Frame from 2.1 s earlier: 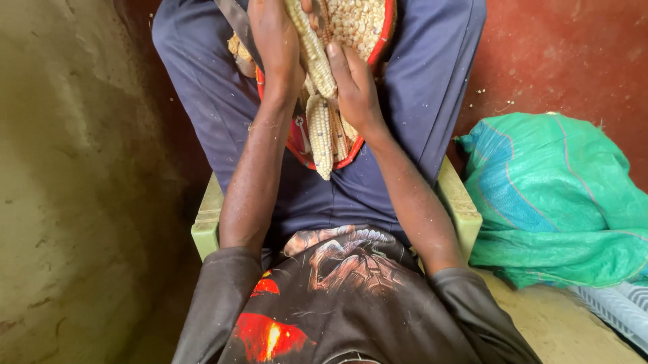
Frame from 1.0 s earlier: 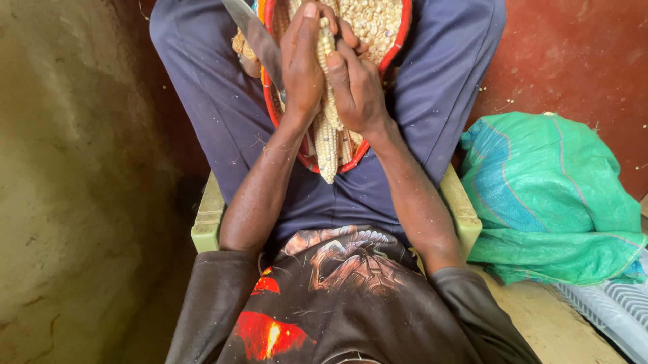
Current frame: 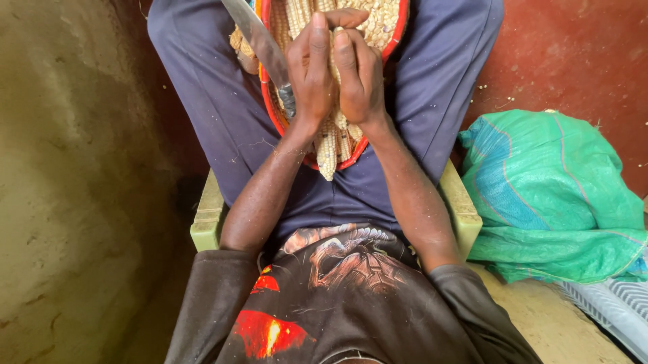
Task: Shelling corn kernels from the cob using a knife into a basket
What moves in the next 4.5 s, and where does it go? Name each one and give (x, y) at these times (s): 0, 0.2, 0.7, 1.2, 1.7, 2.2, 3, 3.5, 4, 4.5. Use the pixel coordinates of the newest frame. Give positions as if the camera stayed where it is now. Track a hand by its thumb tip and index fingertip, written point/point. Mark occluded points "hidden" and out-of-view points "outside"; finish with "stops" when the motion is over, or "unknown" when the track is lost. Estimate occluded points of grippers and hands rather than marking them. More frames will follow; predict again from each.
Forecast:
white corn cob: (336, 79) (337, 78) (333, 78) (348, 65) (341, 57) (354, 56) (362, 46) (338, 36) (332, 45) (326, 49)
left hand: (318, 17)/(360, 15) (316, 21)/(358, 20) (313, 13)/(343, 36) (336, 21)/(356, 9) outside (326, 151)/(355, 135) outside/(368, 15) outside/(336, 6) outside outside
right hand: (342, 38)/(334, 57) (350, 35)/(340, 60) (340, 47)/(327, 26) (345, 55)/(339, 29) (333, 62)/(329, 30) (345, 58)/(344, 27) (371, 48)/(352, 57) (341, 52)/(339, 37) (345, 44)/(341, 55) (347, 42)/(335, 66)

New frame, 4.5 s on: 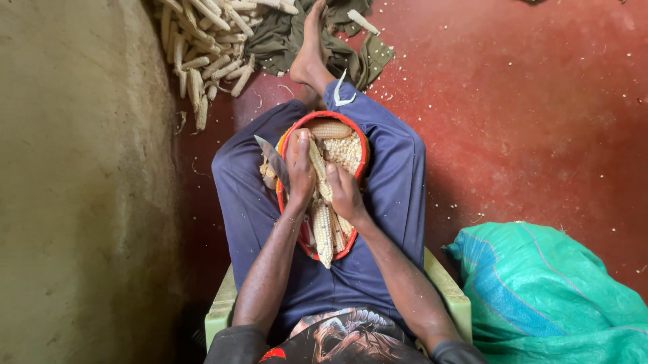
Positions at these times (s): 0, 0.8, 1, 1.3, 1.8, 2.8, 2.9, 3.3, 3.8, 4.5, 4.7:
white corn cob: (319, 169) (317, 170) (317, 167) (317, 172) (320, 180) (325, 187) stops
left hand: (303, 133)/(313, 139) (293, 131)/(302, 131) (303, 133)/(315, 131) (297, 132)/(306, 137) (308, 139)/(326, 148) (310, 148)/(336, 147) (316, 148)/(339, 145) (313, 147)/(327, 155) (309, 147)/(322, 156) (304, 142)/(315, 149) (308, 142)/(317, 150)
right hand: (332, 165)/(326, 180) (331, 166)/(322, 175) (312, 178)/(319, 170) (325, 171)/(322, 180) (321, 166)/(318, 168) (326, 158)/(323, 169) (333, 154)/(326, 168) (322, 158)/(316, 153) (319, 165)/(314, 159) (322, 173)/(319, 180) (325, 167)/(323, 185)

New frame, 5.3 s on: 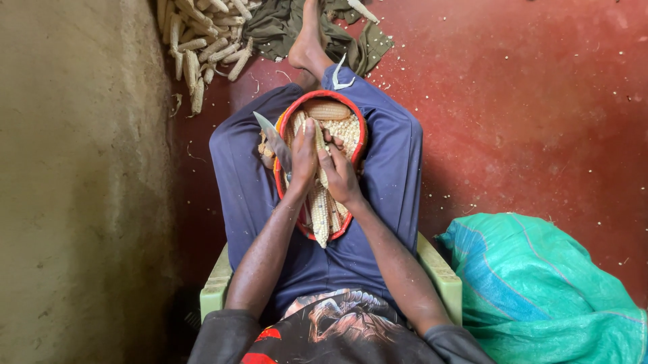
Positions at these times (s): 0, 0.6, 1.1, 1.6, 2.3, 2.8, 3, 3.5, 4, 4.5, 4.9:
white corn cob: (321, 153) (319, 151) (322, 153) (313, 151) (318, 151) (320, 156) (318, 158) (321, 167) (327, 170) (327, 173) (332, 170)
left hand: (313, 119)/(330, 129) (300, 119)/(324, 128) (311, 121)/(328, 132) (290, 118)/(317, 126) (298, 120)/(317, 127) (312, 121)/(320, 125) (313, 119)/(323, 126) (316, 124)/(332, 142) (323, 129)/(345, 127) (315, 131)/(338, 125) (317, 133)/(339, 126)
right hand: (323, 151)/(316, 144) (328, 160)/(326, 175) (330, 155)/(321, 164) (333, 160)/(324, 164) (333, 152)/(326, 162) (329, 149)/(320, 153) (323, 153)/(318, 153) (327, 146)/(320, 153) (329, 140)/(323, 151) (325, 139)/(321, 149) (336, 133)/(329, 147)

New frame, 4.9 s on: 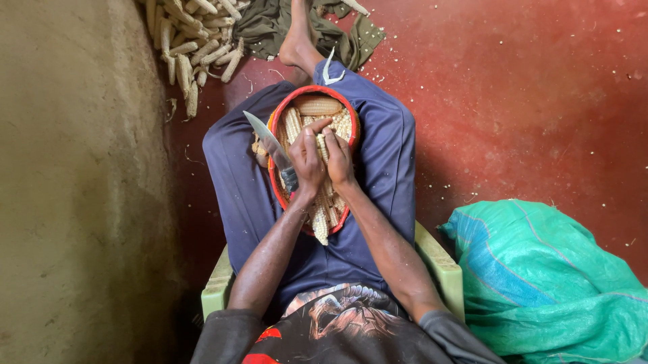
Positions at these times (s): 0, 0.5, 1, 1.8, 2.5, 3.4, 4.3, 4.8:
white corn cob: (325, 165) (329, 171) (323, 170) (318, 159) (315, 155) (313, 137) (311, 140) (310, 146)
left hand: (306, 129)/(328, 119) (314, 130)/(332, 120) (305, 130)/(323, 135) (296, 125)/(316, 134) (292, 109)/(313, 128) (297, 84)/(303, 110) (289, 91)/(300, 119) (299, 95)/(299, 120)
right hand: (328, 128)/(321, 142) (330, 131)/(321, 137) (330, 133)/(318, 132) (323, 132)/(314, 140) (323, 133)/(314, 149) (317, 144)/(314, 140) (322, 128)/(319, 152) (311, 130)/(306, 138)

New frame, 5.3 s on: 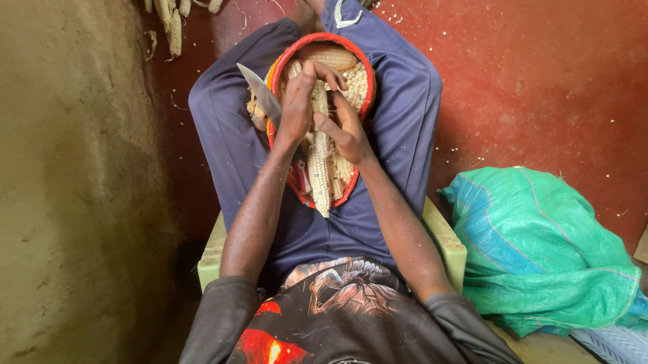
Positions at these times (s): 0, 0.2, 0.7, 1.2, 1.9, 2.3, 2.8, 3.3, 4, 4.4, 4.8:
white corn cob: (321, 117) (334, 115) (334, 116) (337, 118) (339, 123) (340, 123) (334, 128) (332, 124) (327, 131) (311, 126) (309, 125)
left hand: (311, 66)/(336, 87) (327, 74)/(346, 80) (327, 83)/(347, 74) (324, 82)/(345, 69) (335, 95)/(336, 80) (338, 96)/(345, 81) (330, 89)/(334, 90) (338, 89)/(342, 91) (315, 80)/(326, 75) (279, 57)/(290, 63) (285, 66)/(305, 65)
right hand: (317, 114)/(313, 95) (321, 112)/(325, 86) (319, 110)/(320, 89) (321, 114)/(327, 90) (325, 119)/(327, 93) (320, 126)/(322, 109) (317, 123)/(313, 117) (327, 125)/(327, 118) (317, 132)/(320, 126) (328, 142)/(323, 149) (318, 142)/(324, 139)

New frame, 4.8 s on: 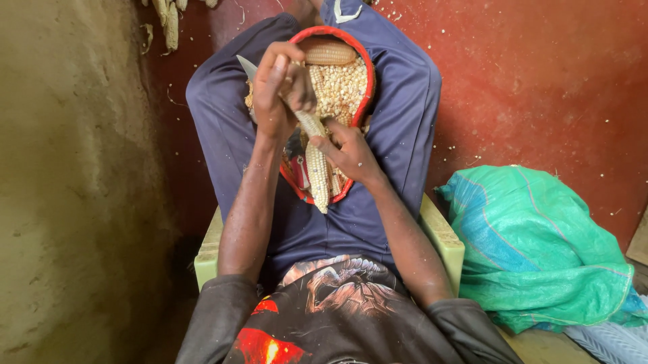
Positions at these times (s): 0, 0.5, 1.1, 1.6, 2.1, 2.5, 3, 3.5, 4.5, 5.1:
white corn cob: (308, 119) (487, 140) hidden hidden hidden hidden hidden hidden hidden hidden
knife with red and black handle: (249, 71) (278, 115) (258, 116) (408, 116) (359, 146) (331, 140) (335, 150) (332, 148) (333, 156) (329, 155)
white corn cob with dark specks: (317, 176) (317, 176) (317, 176) (320, 166) (305, 95) (305, 94) (309, 105) (309, 104) (297, 106) (300, 107)
left hand: (284, 58)/(304, 57) (266, 83)/(252, 61) (226, 81)/(225, 79) (328, 175)/(305, 143) (291, 70)/(323, 69) (298, 61)/(314, 76) (306, 77)/(304, 96) (306, 82)/(313, 89) (288, 72)/(314, 98) (293, 75)/(304, 91)
right hand: (316, 137)/(322, 133) (489, 149)/(484, 149) (314, 160)/(316, 101) (391, 129)/(379, 121) (351, 154)/(354, 156) (327, 148)/(328, 137) (331, 159)/(333, 141) (328, 159)/(332, 150) (325, 163)/(328, 160) (327, 164)/(329, 151)

